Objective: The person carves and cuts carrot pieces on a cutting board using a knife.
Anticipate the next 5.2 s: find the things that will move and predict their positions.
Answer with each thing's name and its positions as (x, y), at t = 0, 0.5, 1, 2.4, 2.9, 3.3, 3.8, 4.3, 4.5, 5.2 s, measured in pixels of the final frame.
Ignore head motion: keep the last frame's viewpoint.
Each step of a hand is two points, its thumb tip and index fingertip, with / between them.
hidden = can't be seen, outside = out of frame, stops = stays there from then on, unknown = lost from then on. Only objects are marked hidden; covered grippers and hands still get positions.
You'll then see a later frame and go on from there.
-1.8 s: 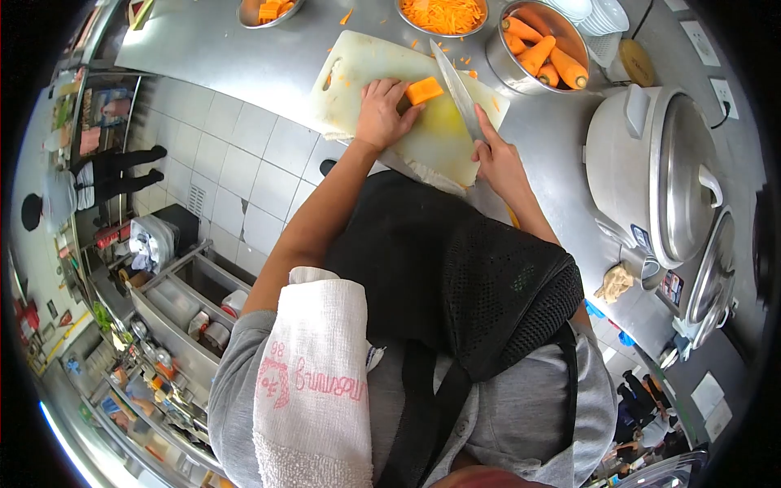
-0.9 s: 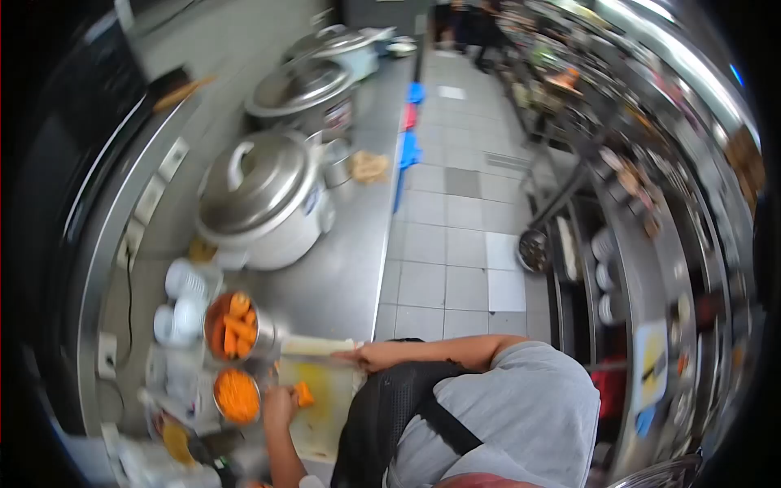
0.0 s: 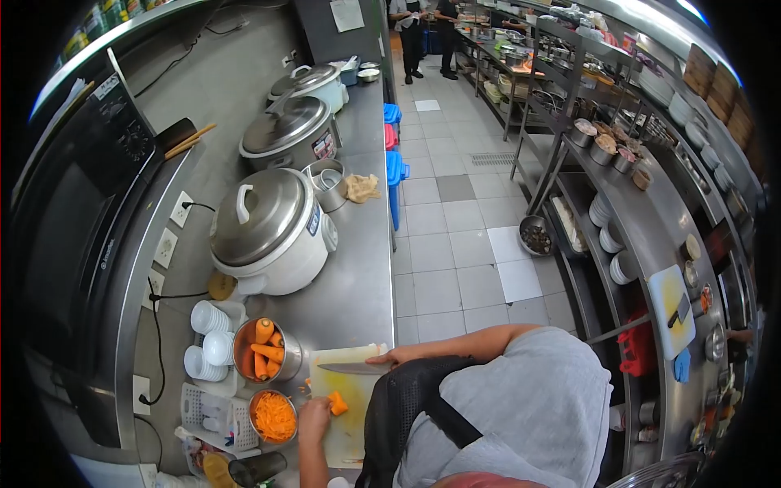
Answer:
kitchen knife with yellow handle: (361, 368) (359, 367) (345, 369) (339, 363) (340, 383) (339, 366) (348, 390) (347, 390) (347, 391) (341, 389)
left hand: (330, 405)/(328, 405) (332, 404)/(329, 404) (335, 382)/(319, 375) (344, 402)/(326, 409) (348, 407)/(336, 418) stops
right hand: (384, 378)/(362, 363) (375, 373)/(356, 360) (376, 377)/(350, 362) (361, 353)/(362, 351) (353, 371)/(352, 366) (357, 354)/(337, 359) (363, 374)/(343, 386) stops

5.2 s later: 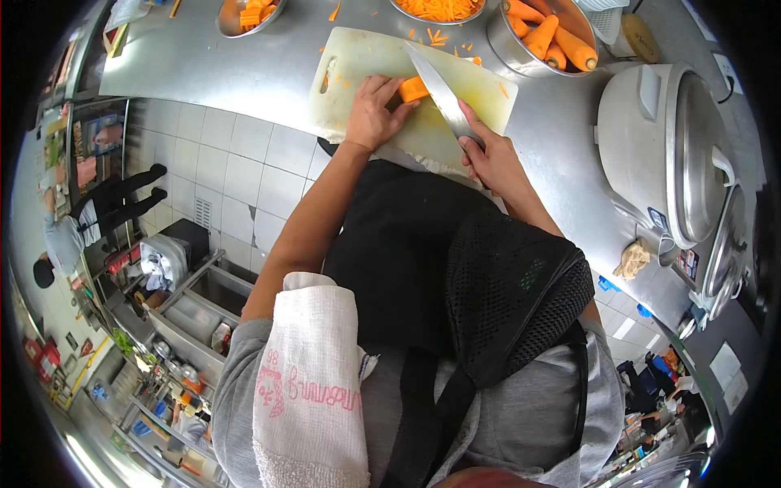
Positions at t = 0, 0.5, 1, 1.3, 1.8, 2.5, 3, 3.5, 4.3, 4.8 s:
right hand: (461, 143)/(456, 106) (456, 146)/(453, 110) (456, 147)/(452, 111) (453, 143)/(447, 107) (464, 147)/(461, 108) (468, 149)/(464, 111) (468, 154)/(460, 118) (462, 151)/(457, 113) (470, 155)/(462, 118) (473, 158)/(465, 121)

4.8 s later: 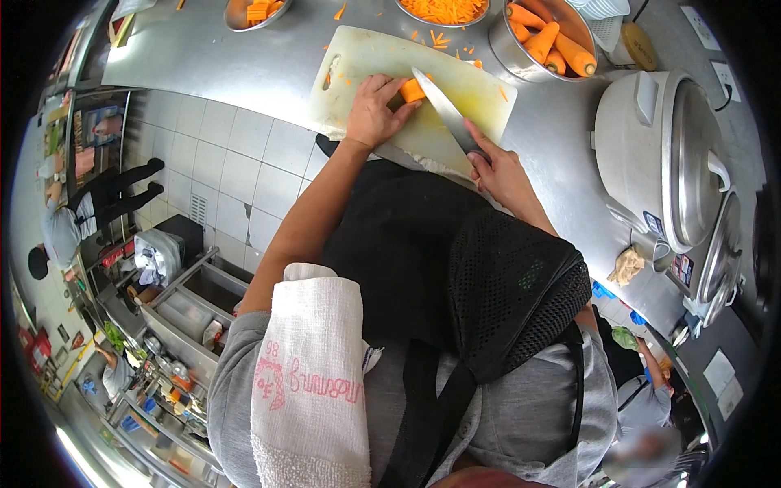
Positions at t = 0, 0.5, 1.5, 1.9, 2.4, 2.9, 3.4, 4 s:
kitchen knife with yellow handle: (454, 123) (453, 124) (478, 120) (501, 141) (460, 129) (448, 123) stops
right hand: (471, 159)/(465, 122) (471, 159)/(465, 123) (489, 151)/(488, 114) (502, 171)/(507, 139) (479, 163)/(476, 127) (464, 158)/(459, 122) stops

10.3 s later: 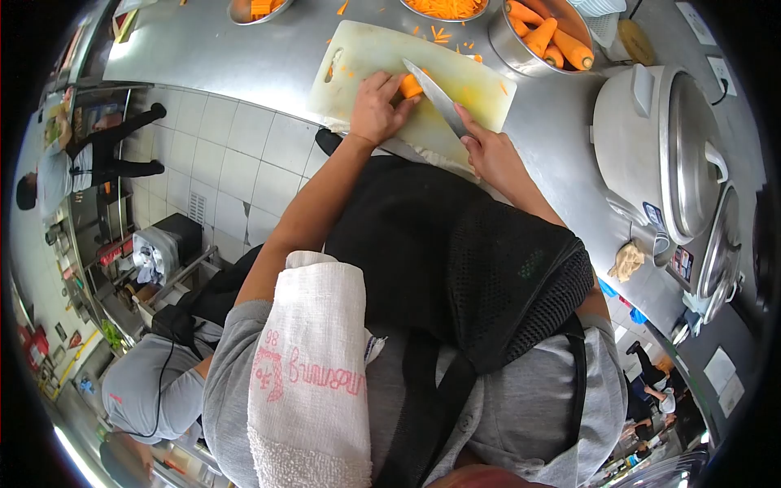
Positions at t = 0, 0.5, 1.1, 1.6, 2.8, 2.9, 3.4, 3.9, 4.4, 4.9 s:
kitchen knife with yellow handle: (449, 112) (479, 109) (416, 86) (404, 88) (457, 109) (461, 102) (443, 109) stops
carrot block: (412, 85) (416, 83) (364, 98) (361, 107) (407, 84) stops
left hand: (416, 99)/(409, 75) (413, 103)/(416, 77) (374, 112)/(361, 97) (362, 113)/(368, 105) (415, 98)/(401, 75) stops
right hand: (465, 142)/(456, 106) (486, 135)/(486, 99) (393, 121)/(375, 91) (421, 113)/(407, 84) (466, 138)/(465, 100) (470, 135)/(472, 95) (464, 145)/(455, 104) stops

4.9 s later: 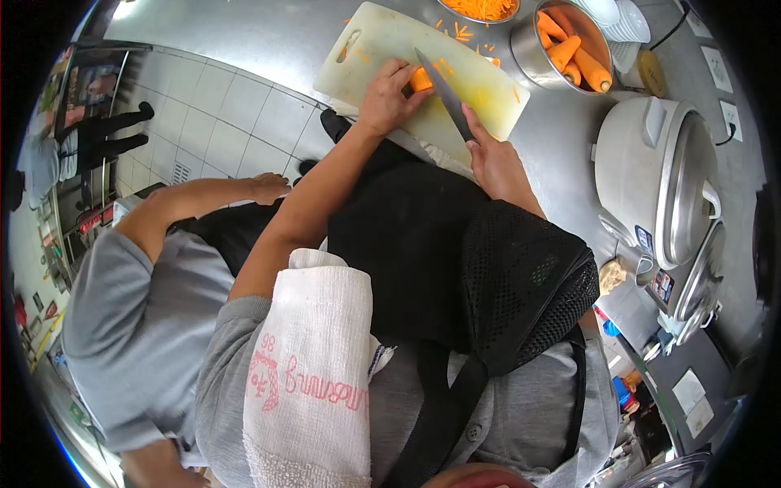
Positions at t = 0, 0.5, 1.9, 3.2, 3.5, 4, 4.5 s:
kitchen knife with yellow handle: (455, 109) (449, 105) (494, 103) (504, 109) (489, 100) (538, 149) (538, 149)
carrot block: (421, 79) (422, 79) (428, 79) (423, 34) (425, 29) (453, 46) (462, 77)
left hand: (429, 90)/(422, 67) (429, 91)/(420, 69) (430, 92)/(421, 69) (425, 46)/(422, 21) (428, 37)/(425, 19) (449, 61)/(453, 34) (455, 96)/(462, 55)
right hand: (472, 145)/(466, 104) (467, 142)/(466, 104) (490, 142)/(496, 103) (466, 114)/(466, 77) (466, 107)/(461, 79) (484, 101)/(483, 73) (467, 101)/(476, 58)

